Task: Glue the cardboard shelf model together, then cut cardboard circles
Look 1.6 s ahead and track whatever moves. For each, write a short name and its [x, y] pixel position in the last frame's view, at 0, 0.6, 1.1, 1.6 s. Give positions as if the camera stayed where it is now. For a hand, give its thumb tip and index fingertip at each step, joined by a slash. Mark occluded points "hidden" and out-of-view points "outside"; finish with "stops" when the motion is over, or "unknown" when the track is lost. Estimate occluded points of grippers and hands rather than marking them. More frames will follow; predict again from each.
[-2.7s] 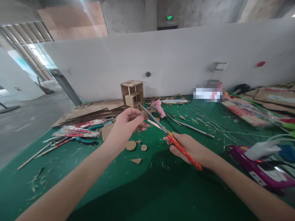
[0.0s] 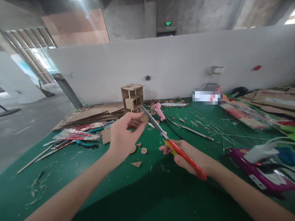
left hand: [145, 123]/[144, 116] [144, 124]/[144, 117] [145, 124]/[144, 118] [145, 122]/[137, 118]
right hand: [171, 159]/[166, 154] [168, 158]/[164, 153] [165, 151]/[172, 159] [166, 148]/[171, 155]

